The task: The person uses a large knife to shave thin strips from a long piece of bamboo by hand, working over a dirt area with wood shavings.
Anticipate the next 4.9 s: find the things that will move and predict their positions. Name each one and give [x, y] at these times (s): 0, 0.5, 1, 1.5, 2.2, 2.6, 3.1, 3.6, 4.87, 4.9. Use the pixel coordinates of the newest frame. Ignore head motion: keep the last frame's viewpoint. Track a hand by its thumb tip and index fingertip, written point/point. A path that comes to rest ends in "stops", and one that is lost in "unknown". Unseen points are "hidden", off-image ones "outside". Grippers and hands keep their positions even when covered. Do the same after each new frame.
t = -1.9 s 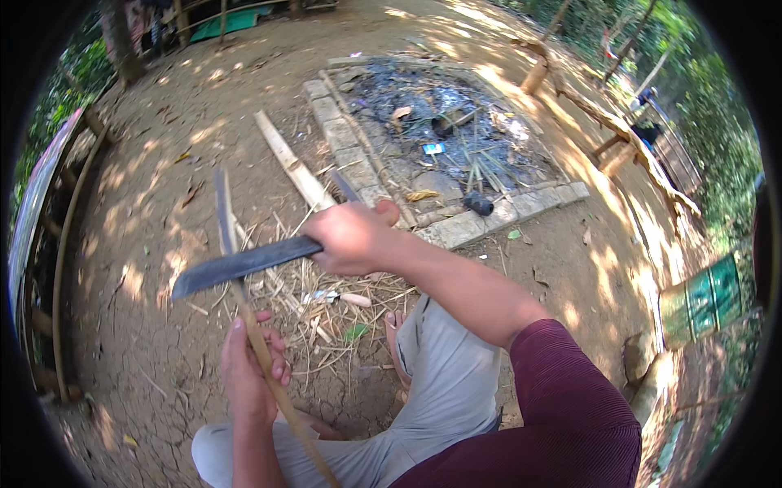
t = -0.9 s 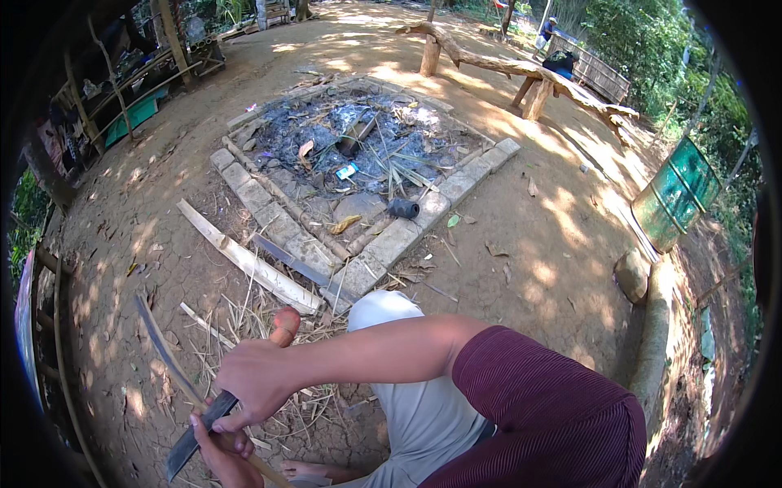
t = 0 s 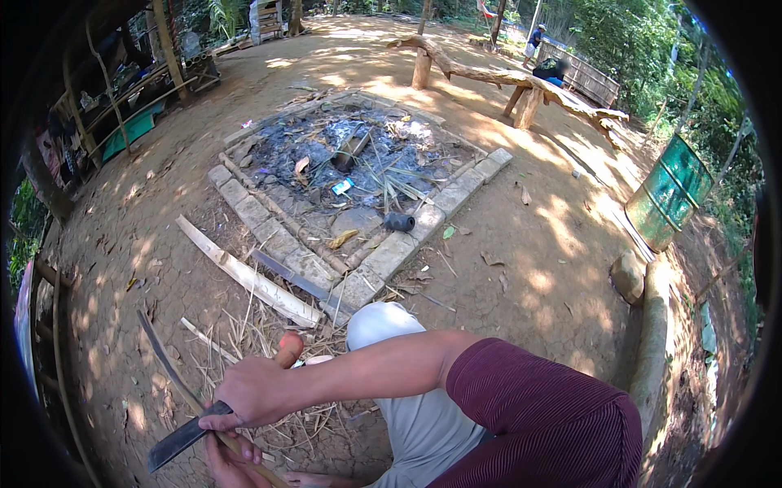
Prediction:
large knife with reddish wooden handle: [213, 417] [211, 425] [214, 426] [215, 427] [211, 421] [219, 424] [215, 399] [184, 326] [231, 440] [230, 440]
long thin bamboo strip: [225, 437] [222, 446] [226, 447] [234, 448] [229, 440] [236, 445] [240, 451] [233, 456] [250, 455] [250, 455]
left hand: [201, 432]/[219, 430] [207, 436]/[216, 432] [210, 438]/[216, 432] [218, 431]/[215, 411] [220, 431]/[238, 439] [226, 433]/[247, 442] [218, 427]/[238, 433] [213, 439]/[223, 427] [235, 443]/[228, 430] [234, 443]/[227, 430]
right hand: [206, 431]/[248, 413] [214, 444]/[247, 414] [217, 446]/[248, 414] [221, 444]/[237, 405] [221, 434]/[241, 395] [227, 441]/[241, 396] [222, 415]/[228, 371] [191, 338]/[238, 333] [244, 451]/[254, 411] [244, 451]/[254, 411]

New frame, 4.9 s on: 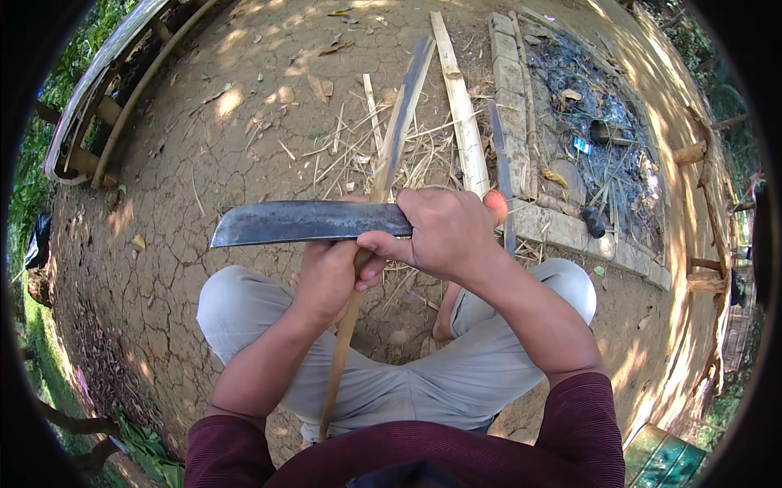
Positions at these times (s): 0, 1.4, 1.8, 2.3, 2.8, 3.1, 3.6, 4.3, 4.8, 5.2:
large knife with reddish wooden handle: [360, 220] [365, 218] [386, 171] [401, 136] [416, 153] [495, 132] [572, 143] [552, 162] [450, 162] [404, 202]
long thin bamboo strip: [363, 254] [354, 256] [349, 254] [338, 221] [368, 206] [432, 168] [525, 157] [479, 148] [368, 155] [323, 180]
left hand: [365, 228]/[371, 209] [367, 228]/[371, 231] [361, 219]/[370, 218] [341, 206]/[354, 227] [361, 280]/[360, 281] [437, 333]/[437, 326] [531, 284]/[524, 284] [549, 253]/[539, 263] [340, 203]/[433, 215] [223, 102]/[295, 125]
right hand: [364, 246]/[420, 224] [366, 244]/[419, 217] [418, 150]/[454, 171] [405, 146]/[426, 193] [381, 166]/[389, 185] [466, 117]/[450, 141] [576, 107]/[544, 117] [559, 117]/[536, 131] [434, 128]/[417, 143] [384, 186]/[375, 197]

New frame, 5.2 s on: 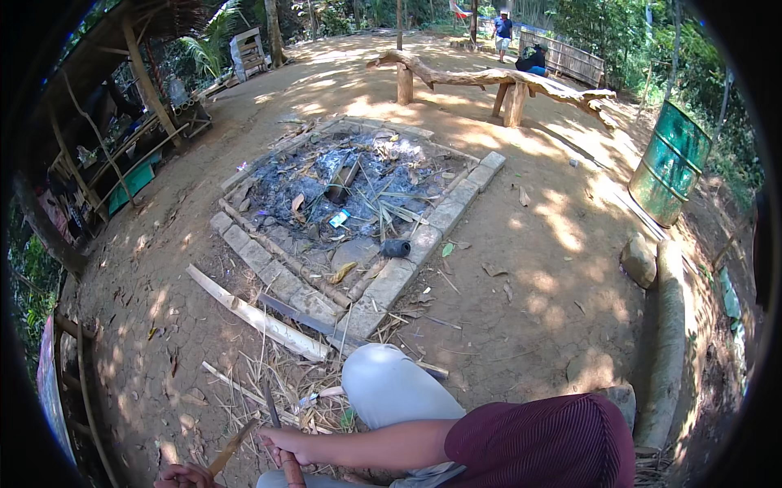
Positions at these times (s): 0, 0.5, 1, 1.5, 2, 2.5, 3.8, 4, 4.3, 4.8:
large knife with reddish wooden handle: [276, 426] [331, 443] [330, 449] [327, 447] [308, 449] [305, 459] [314, 443] [322, 438] [324, 440] [306, 453]
long thin bamboo strip: [205, 476] [195, 449] [198, 427] [190, 426] [184, 449] [191, 462] stops
left hand: [154, 481]/[177, 468] [181, 435]/[204, 433] [198, 414]/[216, 415] [171, 414]/[189, 416] [168, 440]/[187, 437] [172, 456]/[192, 455] stops
right hand: [258, 433]/[264, 440] [318, 448]/[322, 451] [328, 451]/[331, 454] [328, 460]/[330, 457] [318, 466]/[310, 454] [314, 466]/[306, 455] [327, 457]/[320, 450] [330, 457]/[323, 450] [332, 457]/[325, 450] [323, 460]/[319, 453]

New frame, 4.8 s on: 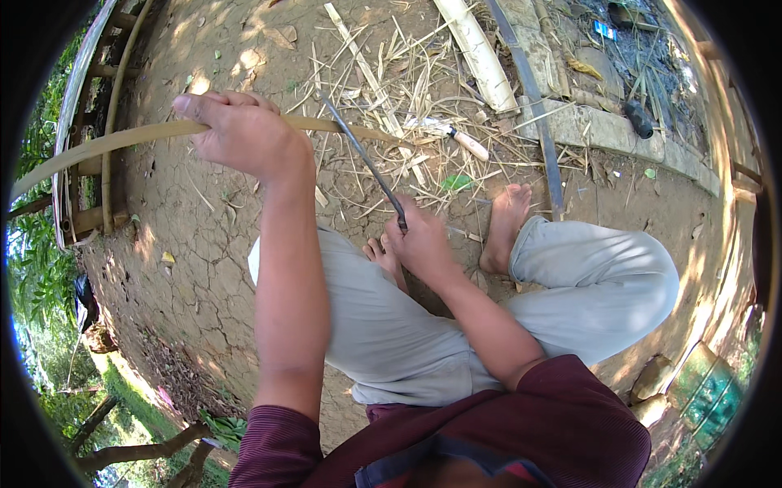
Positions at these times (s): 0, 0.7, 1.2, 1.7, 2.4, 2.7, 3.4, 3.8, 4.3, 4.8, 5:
large knife with reddish wooden handle: [386, 190] [417, 189] [426, 190] [408, 186] [426, 192] [430, 193] [425, 193] [426, 194] [424, 194] [414, 195] [408, 195]
long thin bamboo strip: [214, 124] [217, 123] [220, 125] [224, 132] [226, 128] [228, 126] [237, 119] [245, 113] [243, 93] [227, 124] [218, 135]
left hand: [176, 104]/[226, 112] [185, 97]/[235, 111] [189, 98]/[237, 118] [201, 90]/[230, 112] [205, 92]/[231, 116] [213, 85]/[238, 115] [219, 77]/[250, 101] [221, 72]/[258, 98] [224, 59]/[256, 85] [209, 81]/[248, 104] [198, 95]/[240, 115]
right hand: [399, 217]/[400, 202] [419, 211]/[423, 210] [424, 210]/[430, 211] [415, 211]/[420, 211] [421, 213]/[428, 214] [425, 208]/[433, 212] [427, 214]/[434, 217] [426, 214]/[435, 215] [423, 214]/[428, 221] [404, 211]/[414, 213] [401, 214]/[412, 210]

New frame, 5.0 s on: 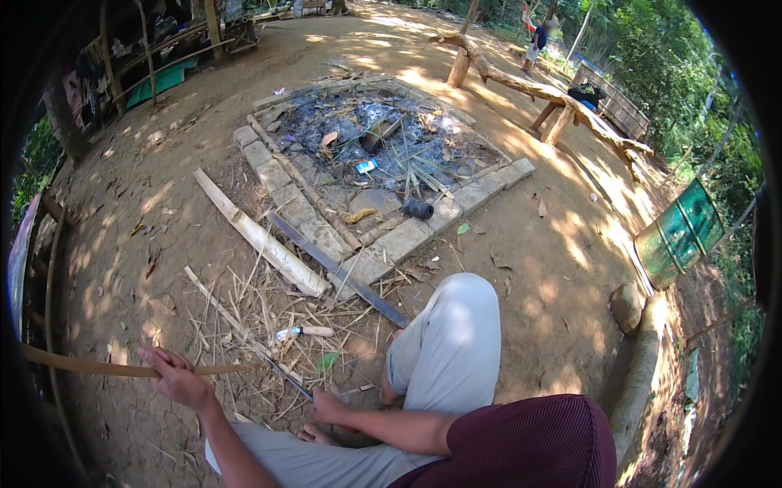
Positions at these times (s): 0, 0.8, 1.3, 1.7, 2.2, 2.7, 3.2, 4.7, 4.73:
large knife with reddish wooden handle: [304, 390] [318, 388] [285, 391] [286, 380] [290, 393] [293, 389] [287, 381] [306, 390] [307, 390]
left hand: [141, 350]/[166, 360] [144, 337]/[167, 346] [131, 354]/[157, 359] [133, 366]/[158, 368] [136, 364]/[160, 363] [136, 362]/[161, 362] [134, 361]/[158, 360] [145, 347]/[169, 350] [144, 347]/[168, 351]

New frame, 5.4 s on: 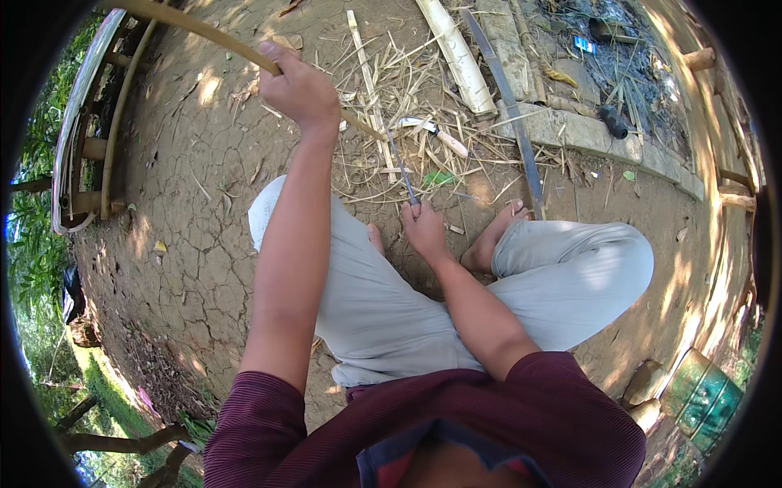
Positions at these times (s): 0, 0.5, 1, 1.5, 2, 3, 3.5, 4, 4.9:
large knife with reddish wooden handle: [409, 190] [408, 189] [400, 186] [404, 183] [403, 179] [394, 185] stops
long thin bamboo strip: [275, 68] [271, 66] [264, 67] [249, 78] [244, 81] [260, 78] [256, 80] [263, 73] [250, 80]
left hand: [260, 44]/[296, 64] [257, 42]/[292, 60] [245, 46]/[283, 59] [234, 61]/[264, 69] [228, 61]/[258, 67] [246, 48]/[275, 67] [240, 57]/[272, 66] [257, 53]/[287, 71] [241, 61]/[275, 72]
right hand: [407, 205]/[415, 212] [408, 203]/[417, 210] [398, 202]/[408, 211] [403, 198]/[411, 208] [399, 192]/[406, 208] [388, 195]/[395, 207] [385, 194]/[393, 200] [391, 195]/[400, 202] [394, 203]/[405, 212]

